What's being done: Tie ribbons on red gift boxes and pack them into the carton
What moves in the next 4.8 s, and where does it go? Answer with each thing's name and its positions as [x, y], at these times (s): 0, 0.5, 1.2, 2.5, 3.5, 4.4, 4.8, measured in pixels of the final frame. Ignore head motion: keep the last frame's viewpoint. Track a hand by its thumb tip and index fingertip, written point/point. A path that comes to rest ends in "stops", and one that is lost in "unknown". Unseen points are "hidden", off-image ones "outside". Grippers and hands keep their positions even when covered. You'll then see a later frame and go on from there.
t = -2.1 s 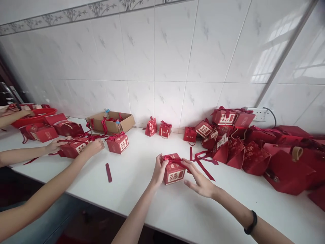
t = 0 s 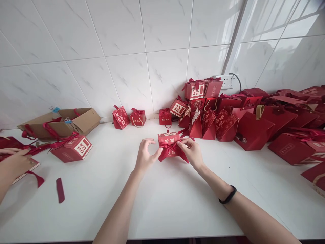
left hand: [161, 149]/[158, 146] [161, 148]/[159, 150] [157, 146]/[155, 152] [167, 152]/[157, 135] [168, 158]/[162, 137] [157, 145]/[158, 145] [157, 146]/[157, 148]
right hand: [177, 141]/[179, 146] [176, 142]/[179, 148] [177, 142]/[178, 149] [179, 139]/[181, 146] [179, 140]/[181, 146] [172, 161]/[175, 134] [172, 161]/[175, 136]

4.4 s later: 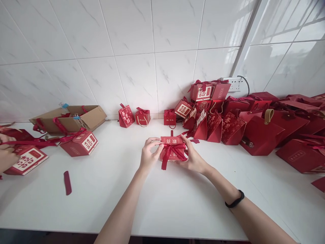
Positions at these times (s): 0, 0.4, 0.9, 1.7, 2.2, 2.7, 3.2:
left hand: [162, 144]/[163, 145] [162, 145]/[161, 147] [158, 144]/[158, 144] [169, 149]/[162, 138] [159, 143]/[157, 150] [148, 141]/[149, 148] [152, 141]/[152, 148]

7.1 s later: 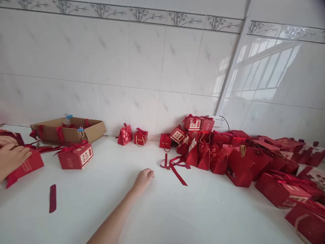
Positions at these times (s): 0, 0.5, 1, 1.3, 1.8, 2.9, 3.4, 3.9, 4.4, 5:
red gift box with cream label and bow: [178, 135] [178, 135] [177, 135] [177, 135] [176, 131] [200, 175] [204, 179] [206, 178] [207, 181] [210, 183]
left hand: [153, 172]/[153, 179] [150, 167]/[150, 174] [154, 168]/[151, 174] [154, 169]/[150, 175] [154, 169]/[151, 176] [187, 156]/[187, 156] [191, 166]/[190, 164] [200, 161]/[194, 166] [197, 165]/[195, 170] [201, 169]/[200, 175]

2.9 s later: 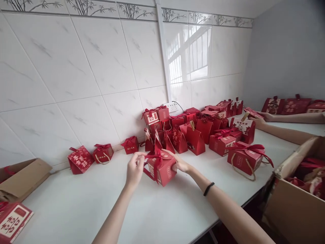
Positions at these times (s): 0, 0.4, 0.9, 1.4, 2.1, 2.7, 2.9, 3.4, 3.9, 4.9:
red gift box with cream label and bow: [162, 167] [168, 169] [167, 169] [169, 171] [172, 170] [170, 169] [170, 170] [169, 169] [168, 158] [167, 154]
left hand: [143, 157]/[145, 157] [154, 164]/[155, 161] [160, 154]/[158, 161] [159, 159]/[158, 165] [162, 162]/[163, 167] [160, 161]/[159, 167] [160, 159]/[158, 165] [167, 168]/[162, 176] [166, 173]/[160, 172] [158, 163]/[159, 168]
right hand: [173, 168]/[162, 150] [176, 161]/[171, 156] [170, 160]/[181, 166] [175, 154]/[181, 159] [176, 154]/[185, 158] [175, 154]/[182, 158] [178, 156]/[178, 153] [176, 177]/[170, 151] [172, 168]/[171, 146] [172, 163]/[173, 144]

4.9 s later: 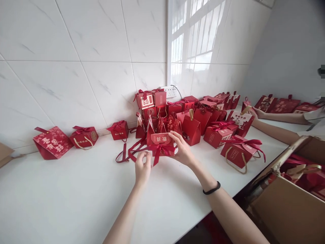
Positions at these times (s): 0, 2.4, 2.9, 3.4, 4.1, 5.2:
red gift box with cream label and bow: [161, 144] outside outside hidden hidden hidden
red gift box with gold rope handle: [239, 152] [239, 152] [239, 152] [239, 152] [235, 152] [147, 158]
left hand: [150, 153]/[150, 159] [248, 187]/[251, 174] [250, 194]/[254, 177] [254, 199]/[253, 178] [253, 198]/[254, 182] [146, 155]/[137, 146]
right hand: [166, 154]/[169, 134] outside unknown

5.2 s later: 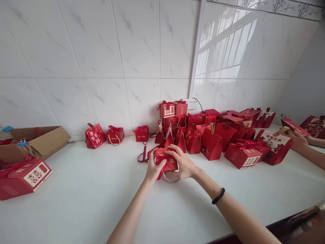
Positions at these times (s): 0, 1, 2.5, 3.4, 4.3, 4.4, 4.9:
red gift box with gold rope handle: [167, 161] [168, 161] [171, 164] [170, 165] [171, 163] [171, 164] [183, 169]
left hand: [166, 157]/[159, 148] [168, 159]/[158, 152] [172, 161]/[162, 153] [163, 159]/[161, 161] [160, 158]/[160, 164] [162, 158]/[162, 164] [173, 164]/[170, 170]
right hand: [174, 170]/[166, 152] [175, 162]/[179, 163] [177, 157]/[183, 163] [180, 161]/[185, 167] [180, 160]/[182, 160] [178, 174]/[178, 151] [185, 189]/[183, 161]

